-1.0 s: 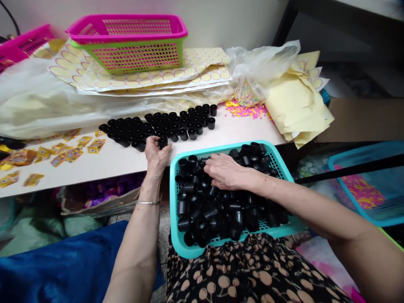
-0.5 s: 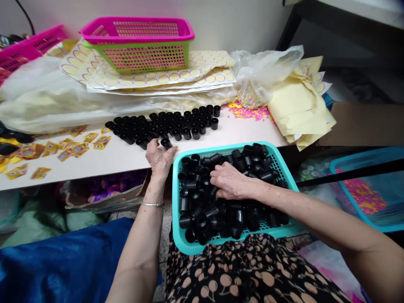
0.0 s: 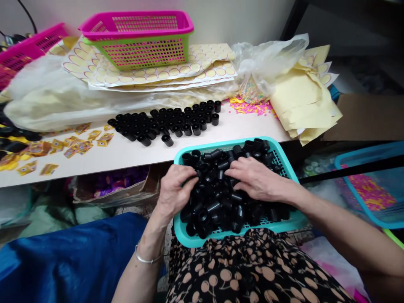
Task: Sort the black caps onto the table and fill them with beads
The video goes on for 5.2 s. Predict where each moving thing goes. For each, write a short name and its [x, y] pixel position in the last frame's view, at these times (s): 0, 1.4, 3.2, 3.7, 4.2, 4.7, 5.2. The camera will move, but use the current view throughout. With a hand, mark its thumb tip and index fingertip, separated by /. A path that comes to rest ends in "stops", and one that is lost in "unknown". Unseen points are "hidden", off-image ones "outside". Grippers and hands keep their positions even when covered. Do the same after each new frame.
black plastic cap: hidden [231, 182] hidden [164, 138] stops
black plastic cap: hidden hidden hidden hidden hidden [232, 169] [242, 174]
left hand: [196, 179]/[199, 177] [237, 192]/[234, 187] unknown
right hand: [236, 185]/[229, 181] [252, 187]/[250, 174] [262, 175]/[258, 169] [246, 171]/[241, 165] [257, 179]/[252, 163] [274, 177]/[268, 164] [273, 182]/[264, 171]

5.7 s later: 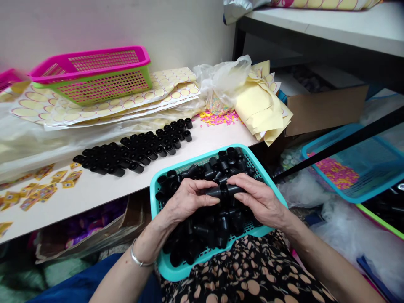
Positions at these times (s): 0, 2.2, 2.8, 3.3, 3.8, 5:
turquoise plastic basket: [215, 210] [223, 206] [216, 208] stops
black plastic cap: [214, 193] [128, 172] stops
black plastic cap: hidden hidden hidden [178, 196] [185, 205] [116, 178]
left hand: [219, 202]/[222, 190] [174, 206]/[182, 199] [176, 203]/[187, 196] [185, 202]/[185, 190] [198, 205]/[195, 199] [127, 178]/[115, 180]
right hand: [238, 195]/[227, 185] [263, 188]/[261, 187] [218, 201]/[211, 200] [211, 205]/[204, 196] [206, 205]/[195, 192] [230, 188]/[229, 174]

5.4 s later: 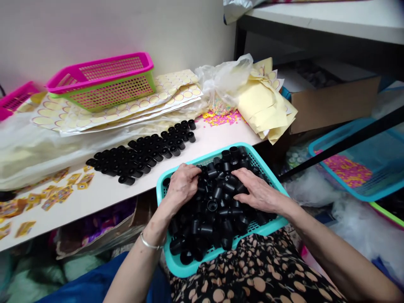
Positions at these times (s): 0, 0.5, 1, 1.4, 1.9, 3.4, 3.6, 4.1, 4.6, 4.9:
black plastic cap: hidden hidden [220, 181] [224, 181] [223, 183] [104, 181] stops
black plastic cap: hidden hidden hidden hidden hidden hidden hidden hidden [217, 174] [219, 182]
narrow black plastic cap: hidden hidden hidden hidden hidden [245, 177] [245, 176] [252, 180] [235, 181] [234, 182]
left hand: [198, 177]/[205, 176] [213, 166]/[220, 166] [231, 190]/[231, 182] [235, 194]/[229, 189] [234, 195]/[228, 189] [119, 177]/[108, 175] [165, 168]/[165, 165] [212, 182]/[222, 180] [218, 191]/[218, 168] [222, 193]/[220, 173]
right hand: [238, 196]/[230, 177] [238, 191]/[232, 181] [237, 185]/[232, 177] [239, 184]/[231, 182] [238, 185]/[231, 186] [242, 183]/[240, 172] [242, 183]/[242, 173] [249, 188]/[250, 176] [235, 189]/[233, 178] [234, 190]/[232, 179]

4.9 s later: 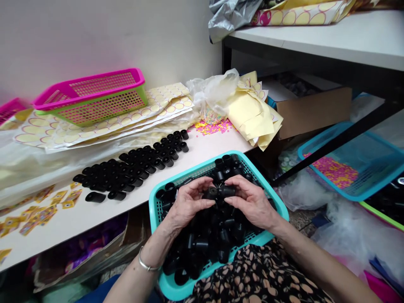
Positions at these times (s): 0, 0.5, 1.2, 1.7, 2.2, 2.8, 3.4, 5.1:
black plastic cap: [211, 193] [206, 192] [210, 199] [94, 219] [98, 208] [104, 199] stops
narrow black plastic cap: [227, 192] [221, 200] hidden hidden hidden hidden hidden hidden
narrow black plastic cap: hidden hidden hidden hidden hidden [245, 172] [259, 180] [263, 184]
left hand: [215, 204]/[212, 183] [203, 188]/[201, 184] [220, 204]/[220, 196] [99, 211]/[92, 210] [110, 205]/[96, 207] [197, 179]/[201, 179] [209, 198]/[210, 192] unknown
right hand: [227, 199]/[224, 189] [223, 207]/[218, 196] [209, 218]/[209, 196] [240, 170]/[239, 168] [221, 178]/[218, 176] [240, 179]/[242, 166] [257, 187]/[257, 175] [262, 191]/[261, 180]

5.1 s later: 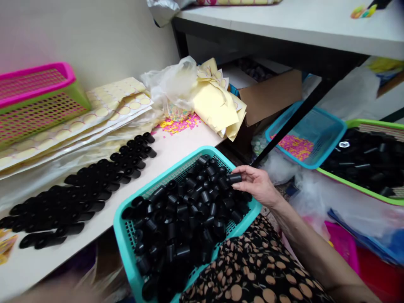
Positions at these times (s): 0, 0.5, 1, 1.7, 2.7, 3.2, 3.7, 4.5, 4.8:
black plastic cap: hidden hidden hidden [204, 190] [203, 194] [43, 247] [22, 261] stops
narrow black plastic cap: [234, 178] [237, 175] [218, 181] [226, 181] [213, 193] hidden hidden hidden hidden
right hand: [234, 187]/[233, 175] [235, 181]/[236, 171] [217, 188]/[215, 182] [226, 187]/[223, 177] [212, 207]/[205, 180] [225, 182]/[223, 175] [214, 219]/[200, 207] [197, 214]/[187, 206] [201, 200]/[189, 182]

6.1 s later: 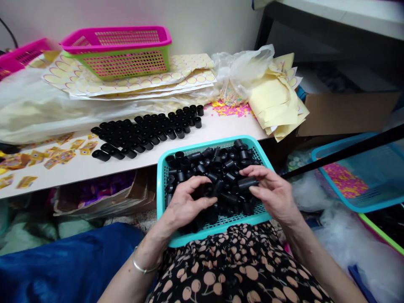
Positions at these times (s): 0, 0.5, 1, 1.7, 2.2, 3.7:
black plastic cap: [203, 192] [220, 194] [235, 195] [231, 186] [231, 180] [230, 174]
narrow black plastic cap: [247, 183] [265, 198] [255, 200] [255, 198] [260, 200] [259, 193]
left hand: [216, 198]/[213, 186] [227, 205]/[237, 207] [239, 205]/[241, 199] [244, 203]/[239, 193] [249, 201]/[238, 186] [246, 175]/[238, 179]
right hand: [252, 190]/[252, 177] [255, 204]/[257, 186] [251, 207]/[248, 192] [251, 206]/[246, 190] [254, 208]/[250, 191] [249, 199]/[251, 184]

